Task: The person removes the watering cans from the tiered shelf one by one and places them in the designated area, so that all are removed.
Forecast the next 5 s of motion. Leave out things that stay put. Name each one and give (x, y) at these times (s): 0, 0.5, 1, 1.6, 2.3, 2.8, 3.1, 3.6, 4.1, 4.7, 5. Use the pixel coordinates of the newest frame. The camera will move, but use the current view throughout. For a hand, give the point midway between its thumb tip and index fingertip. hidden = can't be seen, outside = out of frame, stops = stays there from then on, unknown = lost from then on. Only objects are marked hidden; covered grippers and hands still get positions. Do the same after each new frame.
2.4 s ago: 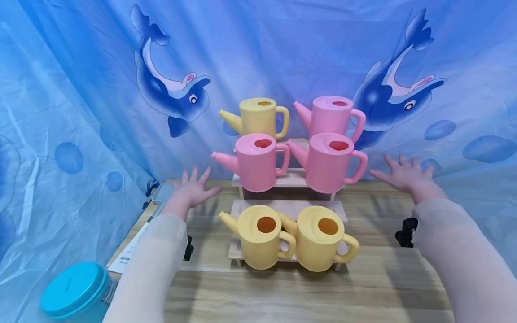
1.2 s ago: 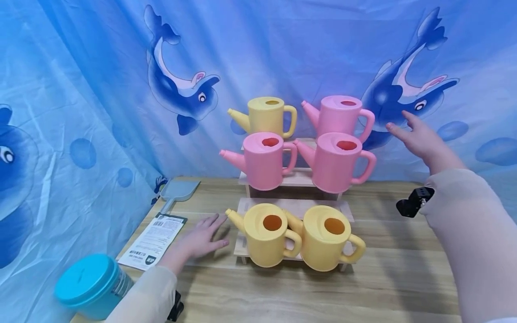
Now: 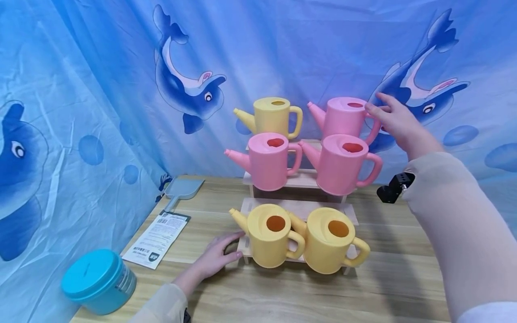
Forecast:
pink watering can: (345, 117) (345, 117) (354, 118) (392, 133) (389, 178) (380, 196) (377, 196) (377, 195) (376, 185) stops
right hand: (372, 96) (360, 101) (370, 100) (413, 111) (403, 164) (392, 184) (389, 188) (388, 185) (395, 158) (369, 107) (332, 98)

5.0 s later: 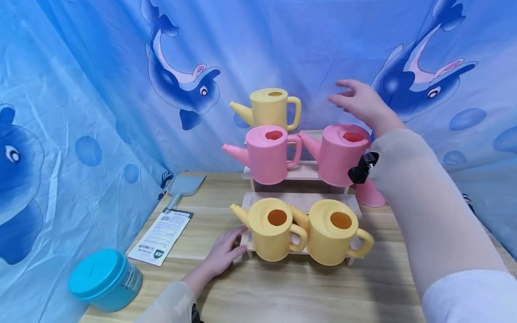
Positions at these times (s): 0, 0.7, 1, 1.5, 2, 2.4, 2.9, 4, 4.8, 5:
yellow watering can: (269, 109) (269, 109) (268, 109) (271, 109) (286, 111) (303, 112) (331, 110) (375, 112) (436, 145) (445, 164)
right hand: (331, 87) (279, 86) (272, 87) (276, 88) (292, 89) (310, 87) (340, 86) (395, 86) (464, 125) (470, 147)

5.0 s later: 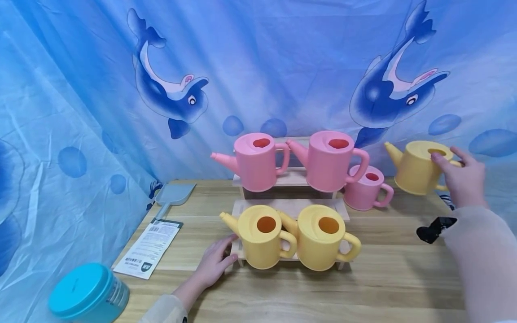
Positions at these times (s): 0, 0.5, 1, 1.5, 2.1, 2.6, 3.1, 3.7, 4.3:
yellow watering can: (422, 168) (422, 192) (417, 194) (418, 193) (424, 194) stops
pink watering can: (329, 161) (329, 161) (329, 161) (329, 161) (329, 161) (329, 161) (330, 161) (341, 164) (367, 166)
right hand: (445, 150) (442, 177) (440, 183) (443, 178) (410, 144) (365, 138) (347, 141) (356, 146) (386, 148)

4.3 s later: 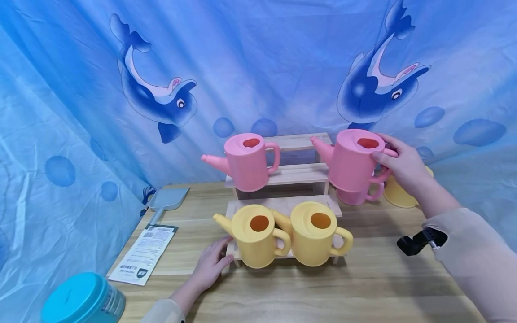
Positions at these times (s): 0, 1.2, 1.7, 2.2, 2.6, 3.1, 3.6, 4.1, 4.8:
pink watering can: (355, 161) (374, 203) (366, 210) (363, 211) (355, 213) stops
right hand: (372, 143) (390, 187) (383, 196) (383, 198) (382, 188) (365, 171) (328, 155) (286, 152) (258, 145)

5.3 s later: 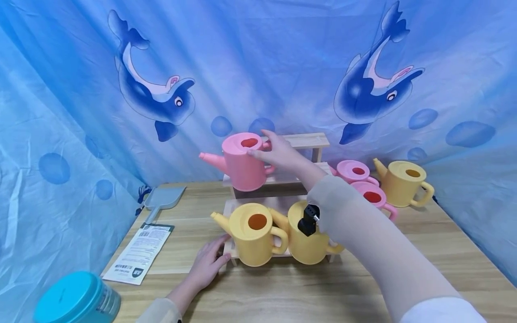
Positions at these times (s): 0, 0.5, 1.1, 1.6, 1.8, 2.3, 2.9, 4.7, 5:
pink watering can: (244, 161) (247, 162) (270, 163) (293, 161) (301, 161) (324, 158) (358, 155) (418, 206) (420, 210)
right hand: (249, 140) (246, 142) (270, 142) (294, 140) (305, 139) (331, 138) (373, 132) (440, 195) (438, 202)

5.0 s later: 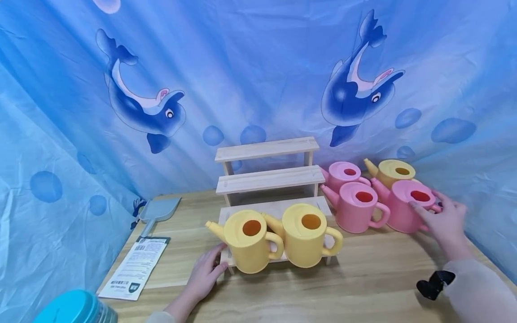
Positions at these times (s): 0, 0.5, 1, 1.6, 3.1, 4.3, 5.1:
yellow watering can: (304, 235) (304, 235) (304, 235) (304, 235) (304, 235) (312, 235) (349, 228)
right hand: (426, 198) (427, 197) (423, 175) (354, 169) (304, 214) (311, 219) (350, 211)

